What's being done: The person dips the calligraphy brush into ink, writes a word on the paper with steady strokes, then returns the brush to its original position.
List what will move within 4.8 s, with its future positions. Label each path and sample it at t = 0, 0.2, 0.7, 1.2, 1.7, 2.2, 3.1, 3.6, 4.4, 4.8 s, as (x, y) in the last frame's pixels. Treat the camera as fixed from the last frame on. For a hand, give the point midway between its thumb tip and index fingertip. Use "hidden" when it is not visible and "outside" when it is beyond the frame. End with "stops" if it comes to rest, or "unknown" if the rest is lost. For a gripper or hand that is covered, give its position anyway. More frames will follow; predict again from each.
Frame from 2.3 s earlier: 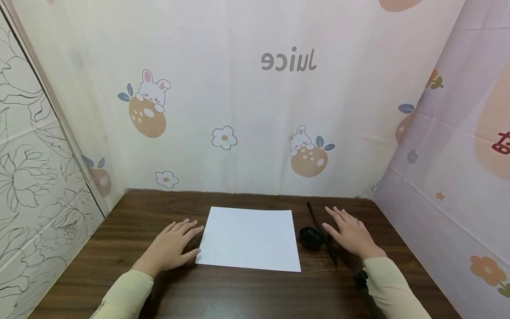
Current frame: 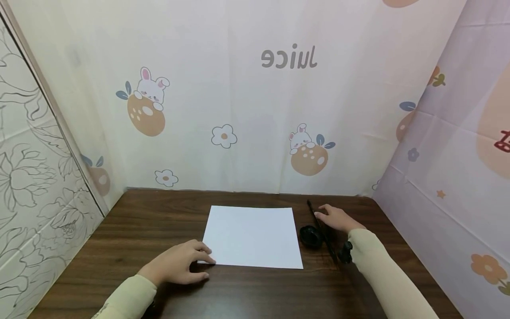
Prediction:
black calligraphy brush: (321, 229) (321, 229) (322, 230) (322, 230) (322, 229) (325, 221) (327, 205) (329, 191) (324, 196) (322, 198)
right hand: (326, 212) (327, 213) (327, 219) (325, 220) (326, 219) (329, 211) (333, 194) (339, 182) (333, 191) (330, 192)

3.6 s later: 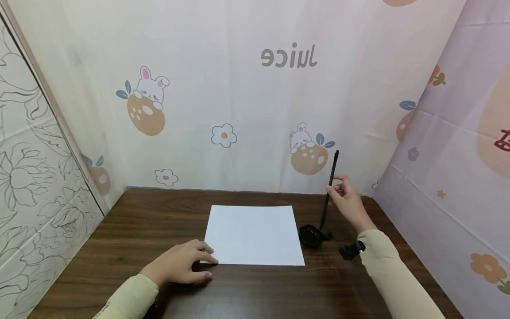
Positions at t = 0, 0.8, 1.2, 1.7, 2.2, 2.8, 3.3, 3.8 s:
black calligraphy brush: (329, 191) (324, 196) (322, 198) (323, 197) (334, 197) (340, 202) stops
right hand: (338, 181) (333, 190) (330, 191) (332, 190) (345, 190) (354, 195) (357, 194) (358, 194)

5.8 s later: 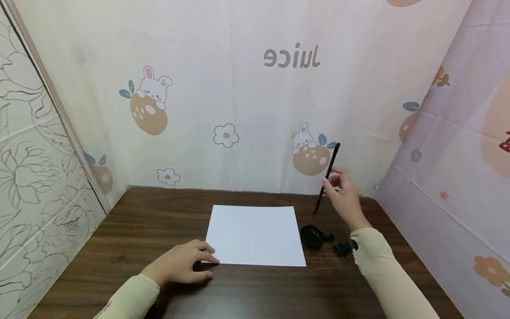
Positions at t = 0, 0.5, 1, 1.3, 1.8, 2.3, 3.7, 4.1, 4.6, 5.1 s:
black calligraphy brush: (327, 179) (312, 177) (296, 177) (287, 177) (266, 177) (247, 180) (223, 189) (222, 190) stops
right hand: (335, 176) (320, 174) (302, 173) (294, 172) (272, 174) (253, 178) (228, 189) (226, 189) stops

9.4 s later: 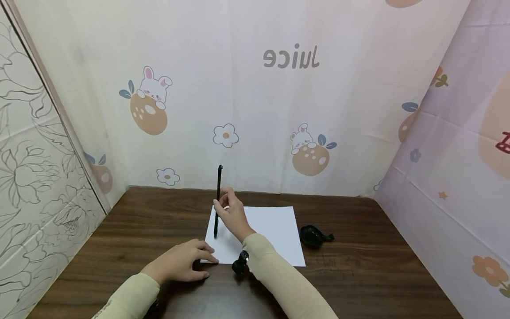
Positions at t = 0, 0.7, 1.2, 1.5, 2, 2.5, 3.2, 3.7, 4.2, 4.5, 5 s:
black calligraphy brush: (218, 200) (226, 191) (228, 191) (228, 192) (228, 193) stops
right hand: (222, 198) (231, 188) (234, 189) (234, 190) (233, 191) stops

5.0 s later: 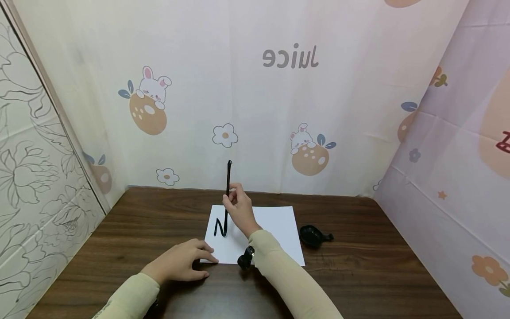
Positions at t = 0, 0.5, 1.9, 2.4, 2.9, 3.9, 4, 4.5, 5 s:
black calligraphy brush: (227, 197) (228, 195) (229, 194) (229, 193) (230, 193) (231, 192) (233, 191) (236, 190) (238, 191)
right hand: (232, 194) (233, 193) (233, 193) (233, 192) (234, 191) (237, 188) (238, 188) (242, 187) (244, 187)

